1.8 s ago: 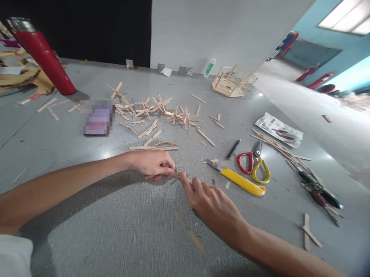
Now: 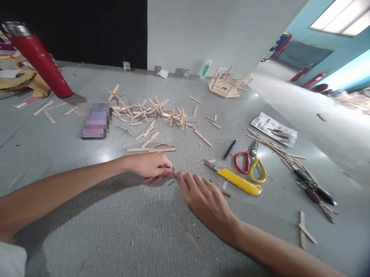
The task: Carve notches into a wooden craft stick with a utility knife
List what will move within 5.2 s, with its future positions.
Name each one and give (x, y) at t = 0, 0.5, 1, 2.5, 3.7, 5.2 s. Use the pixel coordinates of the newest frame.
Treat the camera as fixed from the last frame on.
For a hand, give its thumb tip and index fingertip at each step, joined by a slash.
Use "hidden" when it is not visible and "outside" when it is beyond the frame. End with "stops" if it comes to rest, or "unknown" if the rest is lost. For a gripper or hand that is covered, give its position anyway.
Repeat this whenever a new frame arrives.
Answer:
notched wooden craft stick: (175, 175) (174, 175) (175, 176) (176, 176) (224, 199) (175, 175)
slim metal utility knife: (199, 184) (187, 177) (187, 176) (188, 180) (235, 208) (199, 182)
left hand: (174, 174)/(163, 181) (173, 175)/(163, 180) (172, 175)/(163, 180) (174, 176)/(164, 181) (214, 193)/(196, 218) (175, 175)/(166, 180)
right hand: (191, 182)/(182, 177) (192, 183)/(178, 173) (191, 183)/(177, 173) (196, 185)/(181, 174) (250, 224)/(241, 196) (190, 180)/(180, 175)

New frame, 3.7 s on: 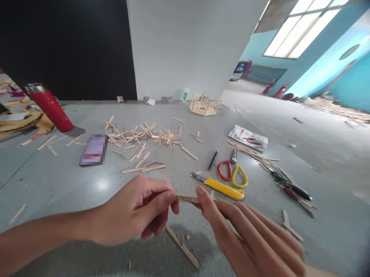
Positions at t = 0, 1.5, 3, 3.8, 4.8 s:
notched wooden craft stick: (188, 199) (166, 190) (167, 190) (167, 190) (170, 190)
slim metal utility knife: (198, 205) (188, 194) (169, 188) hidden (173, 190)
left hand: (178, 194)/(173, 218) (166, 190)/(159, 196) (168, 191)/(159, 197) (166, 191)/(159, 198) (169, 189)/(162, 196)
right hand: (210, 216)/(198, 194) (181, 194)/(171, 190) (183, 195)/(171, 187) (184, 196)/(172, 188) (189, 193)/(176, 188)

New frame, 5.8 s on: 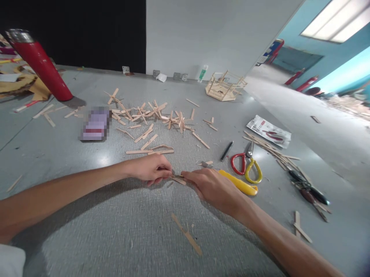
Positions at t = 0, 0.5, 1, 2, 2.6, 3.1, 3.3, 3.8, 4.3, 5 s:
slim metal utility knife: (180, 176) (179, 178) (180, 178) (180, 177) (178, 175) (184, 176) (186, 176) (191, 174) (192, 171) (189, 177)
right hand: (193, 181)/(186, 185) (189, 180)/(180, 180) (194, 183)/(183, 179) (196, 184)/(185, 181) (193, 182)/(183, 179) (192, 180)/(182, 177) (201, 182)/(183, 170) (202, 186)/(188, 174) (198, 179)/(193, 183) (193, 180)/(186, 179)

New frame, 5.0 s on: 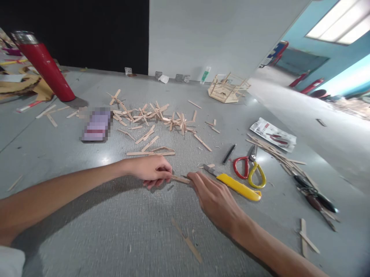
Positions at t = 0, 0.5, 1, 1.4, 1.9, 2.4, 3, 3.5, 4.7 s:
notched wooden craft stick: (180, 179) (176, 179) (176, 178) (177, 177) (177, 178) (178, 179) (180, 169) (203, 176) (198, 177)
slim metal utility knife: (190, 180) (191, 182) (191, 182) (189, 182) (199, 187) (200, 187) (188, 173) (210, 205) (222, 232)
left hand: (175, 179)/(165, 185) (175, 179)/(165, 184) (175, 178)/(165, 184) (176, 177)/(163, 183) (174, 180)/(166, 185) (172, 180)/(166, 185) (184, 176)/(174, 180) (207, 205)/(196, 189) (191, 189)/(193, 192)
right hand: (194, 183)/(187, 182) (195, 187)/(180, 173) (194, 186)/(178, 175) (193, 186)/(180, 174) (196, 188)/(183, 177) (198, 190)/(184, 178) (199, 182)/(188, 169) (207, 189)/(200, 201) (206, 195)/(189, 200)

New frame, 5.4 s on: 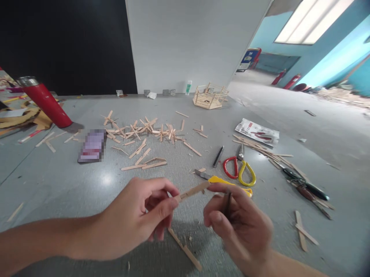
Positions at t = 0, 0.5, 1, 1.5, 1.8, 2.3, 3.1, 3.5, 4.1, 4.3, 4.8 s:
notched wooden craft stick: (193, 192) (197, 207) (196, 206) (196, 205) (173, 193) (171, 186) (170, 186) (169, 186) (169, 186) (169, 187) (180, 175)
slim metal utility knife: (227, 206) (223, 202) (222, 203) (221, 203) (191, 180) (175, 184) (174, 185) (182, 184) (174, 184) (173, 185) (183, 181)
left hand: (182, 198)/(180, 209) (185, 207)/(182, 225) (185, 205)/(181, 223) (182, 203)/(174, 224) (165, 188)/(158, 198) (167, 183)/(160, 192) (167, 183)/(156, 192) (167, 183)/(158, 192) (168, 184)/(160, 192) (168, 184)/(161, 192) (167, 183)/(168, 187)
right hand: (208, 208)/(205, 191) (208, 205)/(208, 221) (208, 205)/(209, 222) (206, 204)/(206, 219) (196, 186)/(189, 187) (186, 188)/(178, 181) (189, 187)/(184, 194) (189, 186)/(185, 193) (190, 187)/(184, 193) (190, 187)/(184, 194) (187, 182)/(187, 183)

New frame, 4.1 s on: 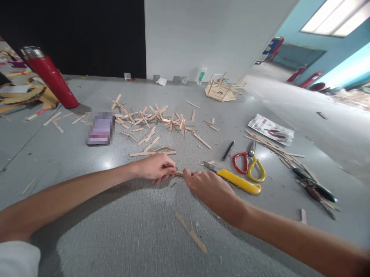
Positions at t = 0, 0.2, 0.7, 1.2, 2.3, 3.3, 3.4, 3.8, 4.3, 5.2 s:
notched wooden craft stick: (179, 175) (179, 175) (193, 165) (210, 186) (179, 179) (177, 179) (178, 179) (179, 181) (180, 183) (182, 184)
slim metal utility knife: (182, 173) (182, 174) (194, 171) (210, 192) (193, 181) (178, 175) stops
left hand: (179, 173)/(169, 180) (178, 172)/(170, 180) (181, 171)/(181, 176) (189, 206)/(190, 193) (177, 175)/(168, 182) (178, 176)/(167, 182) (178, 176)/(167, 183) (178, 176)/(168, 184) (178, 177)/(168, 185) (176, 180)/(168, 185)
right hand: (199, 177)/(192, 183) (199, 177)/(193, 183) (199, 172)/(198, 173) (210, 191)/(212, 190) (193, 183)/(184, 176) (195, 180)/(189, 184) (195, 179)/(190, 185) (196, 180)/(191, 186) (198, 183)/(192, 188) (190, 176)/(189, 184)

